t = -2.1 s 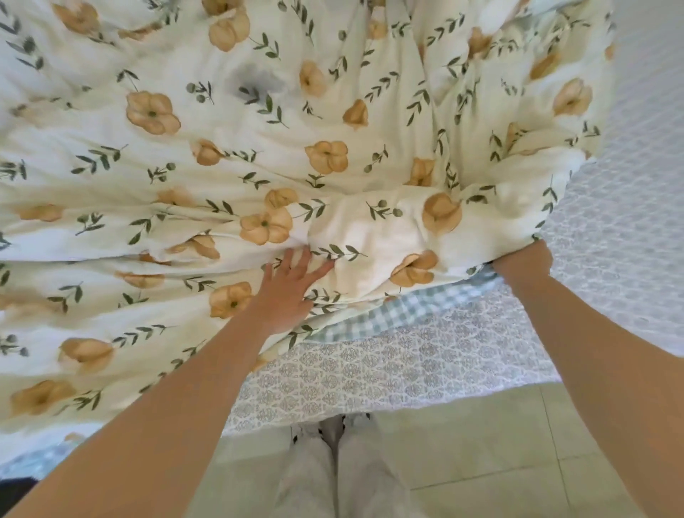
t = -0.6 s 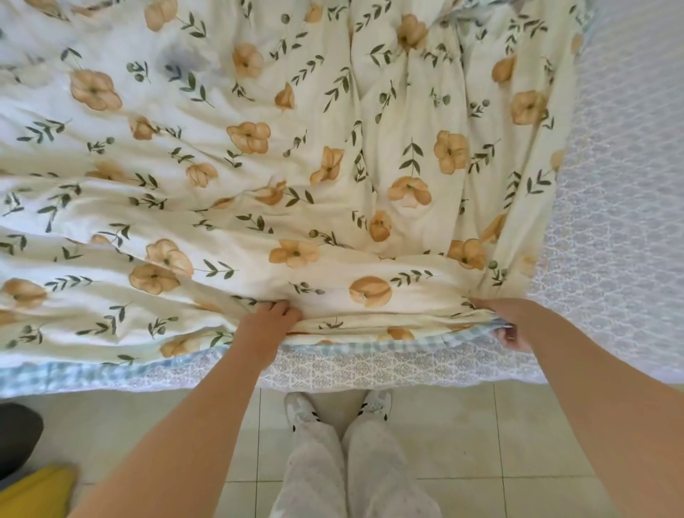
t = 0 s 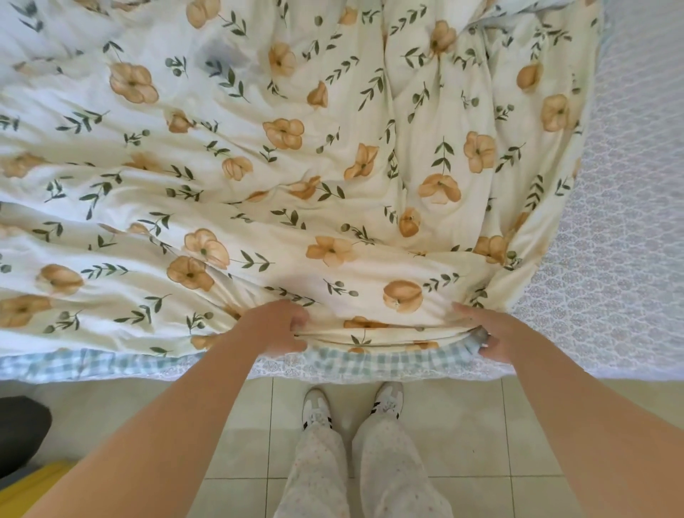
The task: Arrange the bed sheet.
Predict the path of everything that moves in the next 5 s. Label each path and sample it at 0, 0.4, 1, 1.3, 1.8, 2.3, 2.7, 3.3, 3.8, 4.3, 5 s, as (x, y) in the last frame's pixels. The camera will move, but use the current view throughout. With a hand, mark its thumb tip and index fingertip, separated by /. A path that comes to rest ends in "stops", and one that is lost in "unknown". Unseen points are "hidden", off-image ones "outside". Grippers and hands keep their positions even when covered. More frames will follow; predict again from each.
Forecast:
floral quilt with blue gingham trim: (289, 182) (324, 171) (416, 165) (430, 151) (444, 150) (472, 171) (490, 174) (525, 194) (565, 188) (595, 191) (624, 201)
left hand: (302, 345)/(305, 325) (420, 291)/(416, 266) (514, 254)/(515, 221) (508, 245)/(513, 247) (520, 273)/(530, 245) (545, 304)/(541, 266) (595, 246)/(589, 204) (602, 292)/(597, 239) (650, 272)/(647, 230) (672, 263)/(635, 231) outside
right hand: (447, 311)/(458, 320) (555, 225)/(522, 243) (578, 208)/(554, 199) (617, 126)/(556, 151) (645, 244)/(651, 241) (682, 192)/outside (657, 177)/(668, 181) outside outside outside outside

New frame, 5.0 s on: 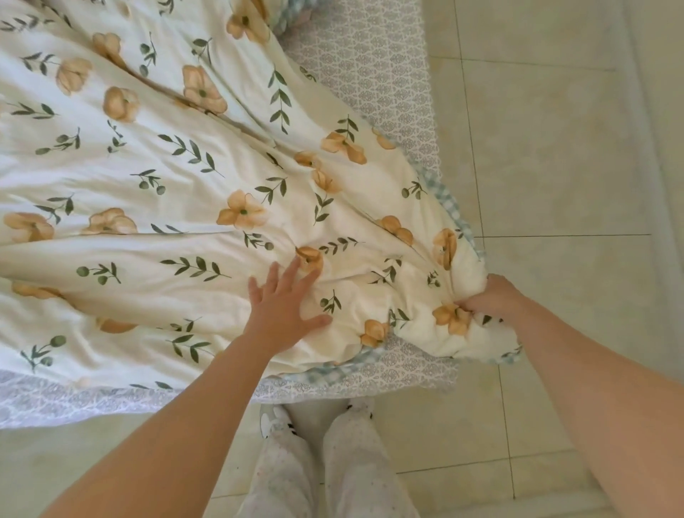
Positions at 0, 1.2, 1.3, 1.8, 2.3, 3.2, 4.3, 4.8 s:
floral quilt with blue gingham trim: (203, 203) (232, 224) (221, 232) (246, 260) (265, 262) (291, 210) (283, 180) (268, 154)
left hand: (330, 315)/(316, 264) (391, 252)/(382, 235) (397, 249)/(386, 229) (449, 180)/(383, 177) (420, 207)/(384, 177) (486, 197)/(464, 172) (425, 54)/(393, 45) (437, 37)/(442, 15)
right hand: (451, 307)/(470, 297) (446, 200)/(432, 198) (440, 184)/(423, 185) (359, 140)/(372, 149) (325, 65)/(323, 97) (462, 75)/(447, 79) outside outside

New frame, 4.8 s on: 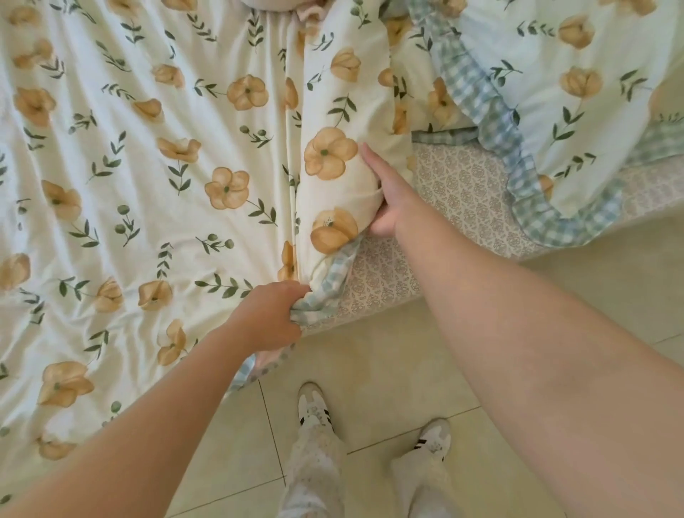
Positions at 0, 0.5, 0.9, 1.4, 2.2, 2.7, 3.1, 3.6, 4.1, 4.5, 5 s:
floral quilt with blue gingham trim: (192, 192) (229, 191) (247, 198) (283, 199) stops
floral pillow with gingham ruffle: (566, 96) (566, 96) (566, 96) (566, 96) (557, 29) outside outside outside outside outside outside
left hand: (288, 320)/(293, 316) (311, 347)/(322, 344) (347, 373)/(358, 349) (484, 276)/(474, 234) (497, 173)/(479, 157) outside/(546, 41) outside outside outside outside (529, 38)/(525, 27)
right hand: (354, 146)/(344, 174) (449, 220)/(481, 230) (444, 270)/(463, 271) (559, 227)/(562, 226) (597, 66)/(565, 98) (664, 12)/(623, 31) outside outside outside outside outside

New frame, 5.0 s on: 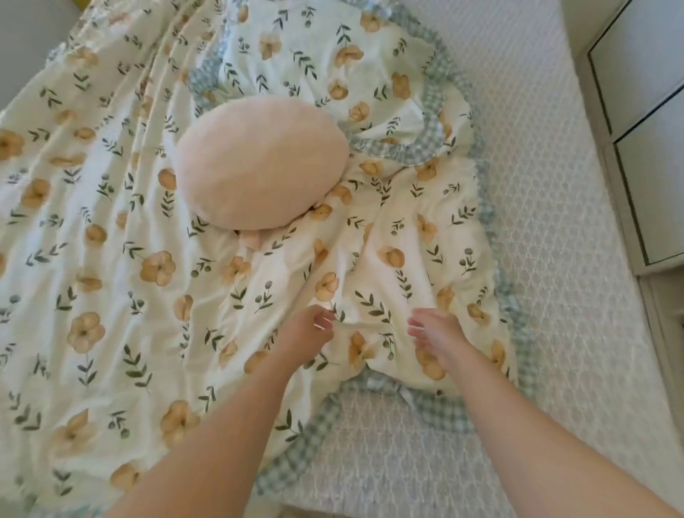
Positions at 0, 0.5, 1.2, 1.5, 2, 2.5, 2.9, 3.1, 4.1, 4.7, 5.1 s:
floral quilt with blue gingham trim: (214, 278) (290, 315) (314, 340) (337, 364) (392, 406) (467, 427) (484, 406) (484, 406) (457, 381) (460, 377) (450, 387)
left hand: (331, 330)/(335, 319) (337, 408)/(325, 368) (331, 435)/(346, 388) (346, 461)/(361, 450) (408, 509)/(420, 497) outside (618, 513)/(610, 482) (604, 472)/(592, 439) (624, 502)/outside outside outside
right hand: (414, 316)/(411, 314) (419, 376)/(410, 374) (507, 433)/(513, 426) (545, 492)/(543, 458) outside outside outside outside (630, 427)/(627, 421) (683, 469)/(670, 471) outside

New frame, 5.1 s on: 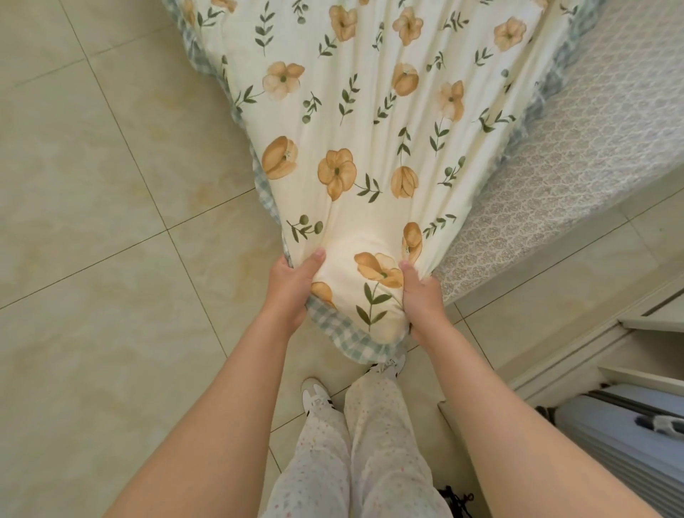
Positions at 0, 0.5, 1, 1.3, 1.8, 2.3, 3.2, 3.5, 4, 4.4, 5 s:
floral quilt with blue gingham trim: (369, 117) (360, 134) (331, 114) (331, 114) (331, 114) (331, 114) (380, 106) (424, 89) (469, 106) (445, 117) (427, 114)
left hand: (325, 252)/(315, 244) (313, 289)/(288, 288) (365, 253)/(371, 227) (465, 221)/(466, 198) (526, 166)/(517, 125) (531, 115)/(498, 63) (544, 71)/(538, 54) (591, 73)/(589, 71) (622, 143)/(614, 120) (561, 184)/(545, 137) (497, 218)/(494, 210)
right hand: (402, 260)/(391, 286) (387, 290)/(395, 300) (449, 289)/(455, 288) (523, 262)/(519, 259) (618, 158)/(614, 155) (575, 67)/(564, 82) outside (672, 9)/(670, 12) outside (629, 93)/(619, 128) (576, 179)/(575, 190)

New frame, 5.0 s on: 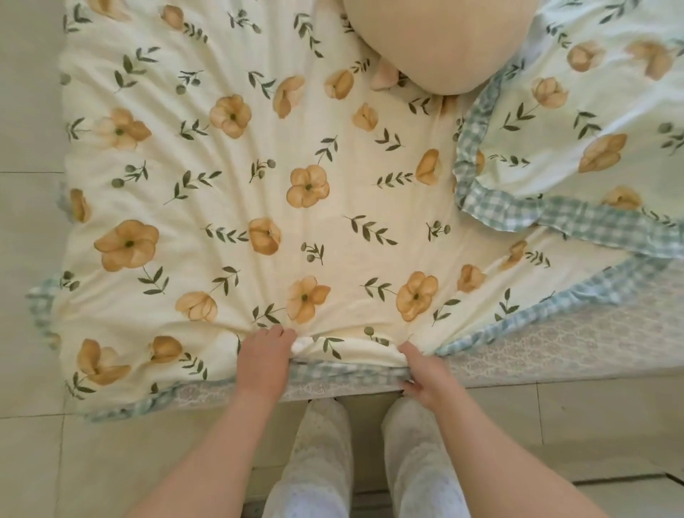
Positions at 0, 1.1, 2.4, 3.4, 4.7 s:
floral quilt with blue gingham trim: (267, 203) (497, 215) outside outside outside
left hand: (275, 349)/(289, 336) (605, 291)/(624, 257) outside outside outside
right hand: (398, 345)/(402, 353) outside/(678, 249) outside outside outside

